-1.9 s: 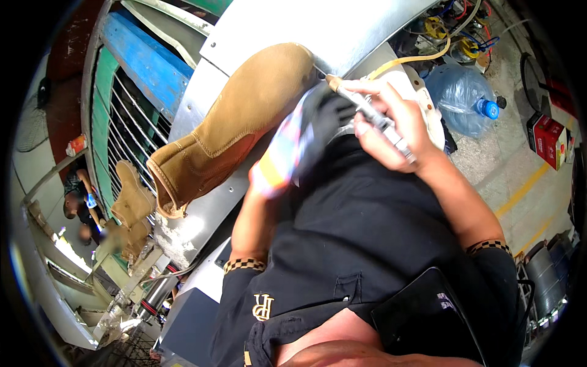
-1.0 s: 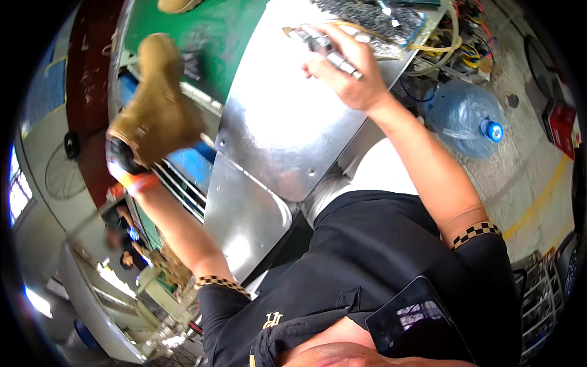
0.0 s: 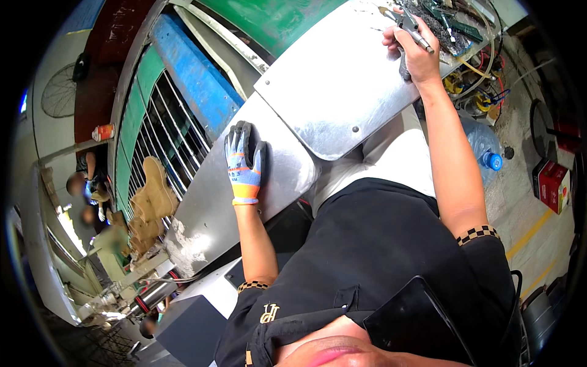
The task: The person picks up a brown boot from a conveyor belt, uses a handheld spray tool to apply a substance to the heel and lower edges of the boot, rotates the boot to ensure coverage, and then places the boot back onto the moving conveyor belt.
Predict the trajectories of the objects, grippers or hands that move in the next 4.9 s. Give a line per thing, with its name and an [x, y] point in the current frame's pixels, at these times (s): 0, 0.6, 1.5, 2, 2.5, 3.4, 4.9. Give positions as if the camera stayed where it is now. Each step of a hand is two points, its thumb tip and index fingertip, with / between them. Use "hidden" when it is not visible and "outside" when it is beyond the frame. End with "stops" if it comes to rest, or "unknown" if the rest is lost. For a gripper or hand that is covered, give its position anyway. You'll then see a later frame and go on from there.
silver spray gun: [410, 28] [416, 27] [411, 29] [441, 52] [375, 108] [314, 121] [310, 137]
brown suede boot: [154, 193] [158, 191] [230, 196] [227, 210] [254, 141] [231, 133] [230, 161]
left hand: [261, 144]/[246, 125] [136, 193]/[136, 206] [251, 240]/[231, 222] [215, 186]/[176, 175] [151, 130]/[131, 95] [143, 102]/[170, 54] [222, 213]/[240, 205]
right hand: [400, 28]/[394, 14] [407, 27]/[400, 14] [400, 30]/[394, 20] [431, 55]/[428, 36] [358, 119]/[337, 87] [313, 130]/[294, 100] [303, 144]/[295, 118]

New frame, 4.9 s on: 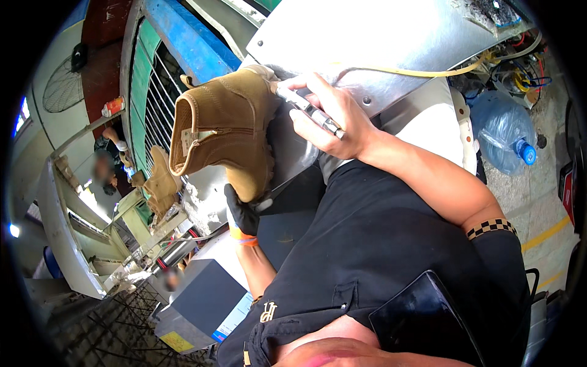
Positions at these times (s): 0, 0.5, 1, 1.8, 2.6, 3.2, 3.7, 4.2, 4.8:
silver spray gun: [307, 108] [304, 109] [351, 102] [403, 109] outside outside outside outside outside
brown suede boot: [234, 127] [240, 111] [250, 108] [264, 110] [258, 122] [243, 12] outside hidden hidden
brown suede boot: [161, 180] [161, 180] [161, 180] [161, 180] [161, 180] [161, 180] [161, 180] [161, 180] [158, 154]
left hand: [225, 184]/[247, 172] [254, 175]/[303, 165] [283, 147]/[337, 144] [298, 104]/[395, 102] [168, 185]/[145, 160] [159, 21]/[175, 2] outside [154, 162]/[144, 176] [163, 156]/[165, 165]
right hand: [298, 118]/[289, 86] [298, 121]/[287, 93] [340, 124]/[327, 101] [386, 129]/[373, 95] [426, 7]/outside outside outside outside outside

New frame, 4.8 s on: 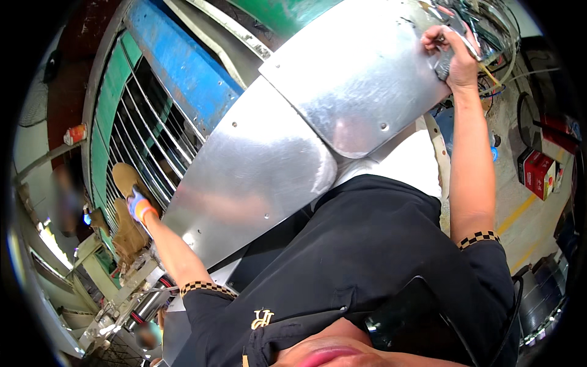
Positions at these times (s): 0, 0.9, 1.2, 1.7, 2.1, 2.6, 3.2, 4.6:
silver spray gun: [454, 28] [454, 38] [466, 56] [469, 102] [425, 37] [391, 94] [387, 128] [354, 139]
brown suede boot: [131, 186] [384, 259] [541, 300] [282, 137] [275, 109] [268, 102] [293, 111] [320, 144]
left hand: [131, 191]/[132, 202] [251, 186]/[212, 160] [194, 204]/[145, 206] [179, 111]/[130, 39] [196, 30]/outside [147, 32]/outside [157, 57]/[180, 26] [246, 224]/[262, 208]
right hand: [447, 28]/[436, 11] [443, 31]/[436, 15] [453, 60]/[450, 43] [461, 115]/[439, 62] [403, 61]/outside [384, 116]/[360, 71] [385, 145]/[364, 111] [347, 145]/[338, 111]

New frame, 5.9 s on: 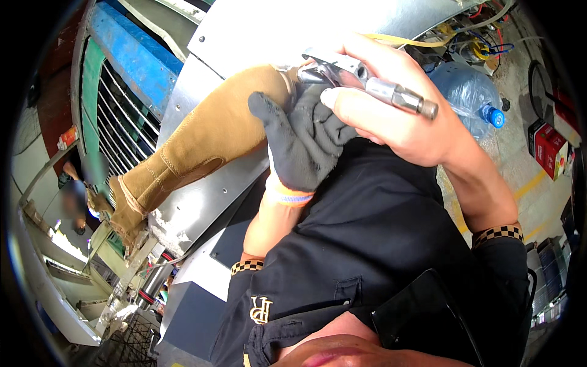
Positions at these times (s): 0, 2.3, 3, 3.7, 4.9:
silver spray gun: [353, 77] outside outside outside outside
brown suede boot: [117, 220] [117, 220] [117, 220] [109, 194] [177, 274]
left hand: [238, 105]/[332, 69] [254, 93]/[237, 65] [116, 199]/[110, 216] [123, 206]/[129, 212] [134, 257]/[88, 235]
right hand: [335, 103]/[320, 77] outside outside outside outside

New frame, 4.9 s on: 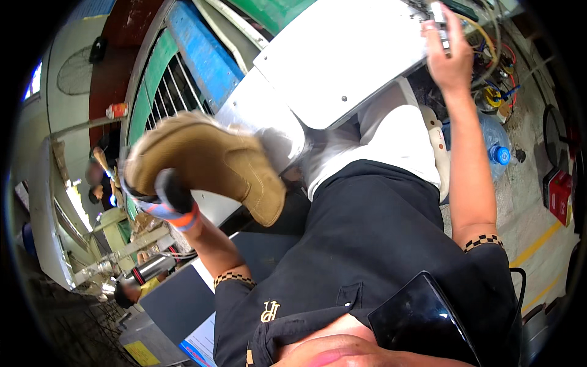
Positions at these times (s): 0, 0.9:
silver spray gun: [437, 20] [241, 46]
brown suede boot: [209, 163] [218, 104]
left hand: [171, 166]/[138, 143] [153, 78]/[149, 52]
right hand: [425, 27]/[429, 7] [232, 58]/[206, 36]

